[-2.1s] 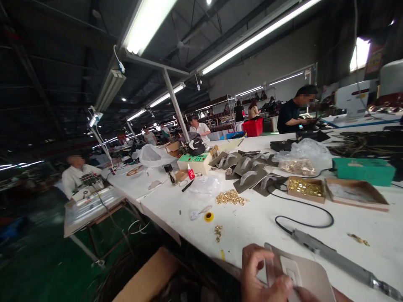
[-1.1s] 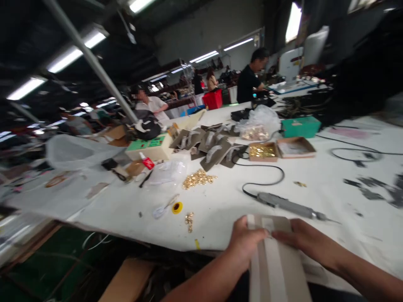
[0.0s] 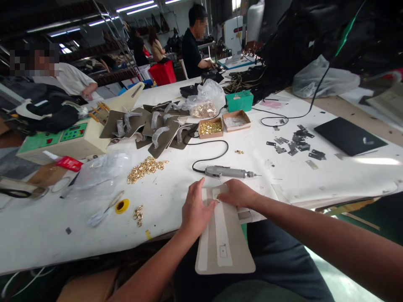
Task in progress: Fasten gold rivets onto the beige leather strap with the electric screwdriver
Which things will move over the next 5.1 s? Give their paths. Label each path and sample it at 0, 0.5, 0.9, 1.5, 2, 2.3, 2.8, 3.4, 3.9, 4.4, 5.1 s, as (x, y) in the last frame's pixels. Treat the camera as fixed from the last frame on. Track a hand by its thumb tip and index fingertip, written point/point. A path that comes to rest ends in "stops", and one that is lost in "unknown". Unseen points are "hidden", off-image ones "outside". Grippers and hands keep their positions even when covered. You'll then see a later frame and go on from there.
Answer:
beige leather piece: (222, 235) (223, 224) (223, 220) stops
left hand: (212, 201)/(206, 182) (214, 200)/(215, 195) stops
right hand: (221, 198)/(222, 200) (226, 188)/(228, 188) (239, 149)/(238, 149) (245, 152)/(242, 152) (243, 154)/(242, 156) (245, 154)/(246, 156) (244, 150)/(243, 152) (243, 151)/(244, 153) (240, 152)/(243, 153) (243, 153)/(243, 156) (244, 147)/(244, 149)

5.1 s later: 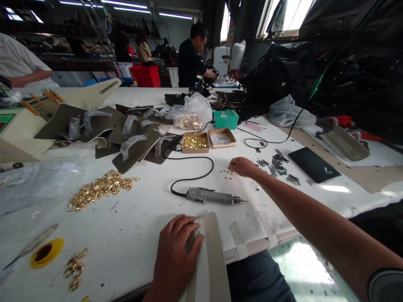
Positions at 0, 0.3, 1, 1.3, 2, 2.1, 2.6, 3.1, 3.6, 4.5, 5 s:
right hand: (232, 167)/(231, 169) (239, 165)/(238, 166) (237, 177)/(236, 176) (237, 177)/(236, 176) (235, 172)/(235, 175) (235, 171)/(235, 173) (234, 172)/(235, 173) (243, 174)/(242, 173) (257, 187)/(256, 188) (236, 169)/(235, 173) (232, 166)/(232, 169)

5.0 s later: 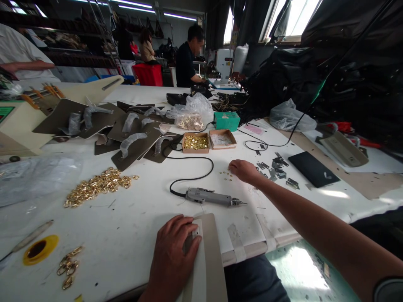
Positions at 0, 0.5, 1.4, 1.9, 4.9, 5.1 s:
beige leather piece: (207, 263) (207, 265) (207, 265) (207, 265) (202, 288) (204, 293)
left hand: (194, 237)/(197, 229) (194, 237)/(197, 229) (194, 237)/(197, 229) (194, 237)/(197, 229) (199, 247)/(198, 238) (198, 244)/(198, 234)

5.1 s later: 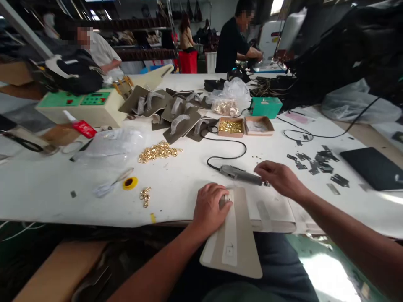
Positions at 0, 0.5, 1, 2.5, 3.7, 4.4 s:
gray electric screwdriver: (242, 175) (242, 175) (242, 175) (257, 162) (244, 173) (236, 176)
right hand: (257, 170)/(257, 174) (232, 197)/(232, 202) (232, 198)/(231, 201) (242, 170)/(241, 172) (222, 184)/(229, 188) (217, 187)/(229, 193)

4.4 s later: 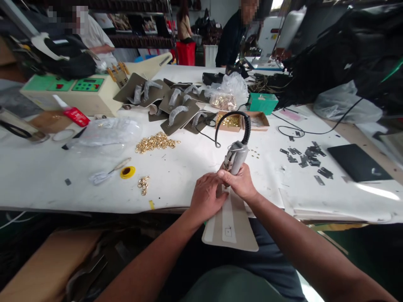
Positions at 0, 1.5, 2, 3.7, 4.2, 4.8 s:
beige leather piece: (230, 218) (230, 238) (222, 206) hidden hidden (219, 202)
left hand: (225, 193)/(226, 180) (211, 218)/(200, 198) (222, 187)/(219, 187) unknown
right hand: (217, 172)/(227, 179) (241, 233)/(234, 233) (292, 167)/(287, 166) (257, 145)/(255, 146) (258, 143)/(257, 146) (274, 147)/(270, 148)

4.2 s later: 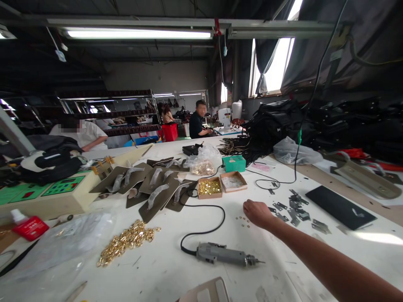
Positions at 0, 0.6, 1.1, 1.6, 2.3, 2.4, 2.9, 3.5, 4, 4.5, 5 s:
right hand: (246, 208)/(247, 211) (262, 211)/(260, 211) (295, 249)/(289, 238) (289, 235)/(290, 238) (252, 221)/(252, 223) (252, 221)/(252, 224) (251, 221)/(251, 224) (251, 220)/(252, 221) (261, 215)/(259, 216) (281, 237)/(278, 236) (280, 230)/(277, 229)

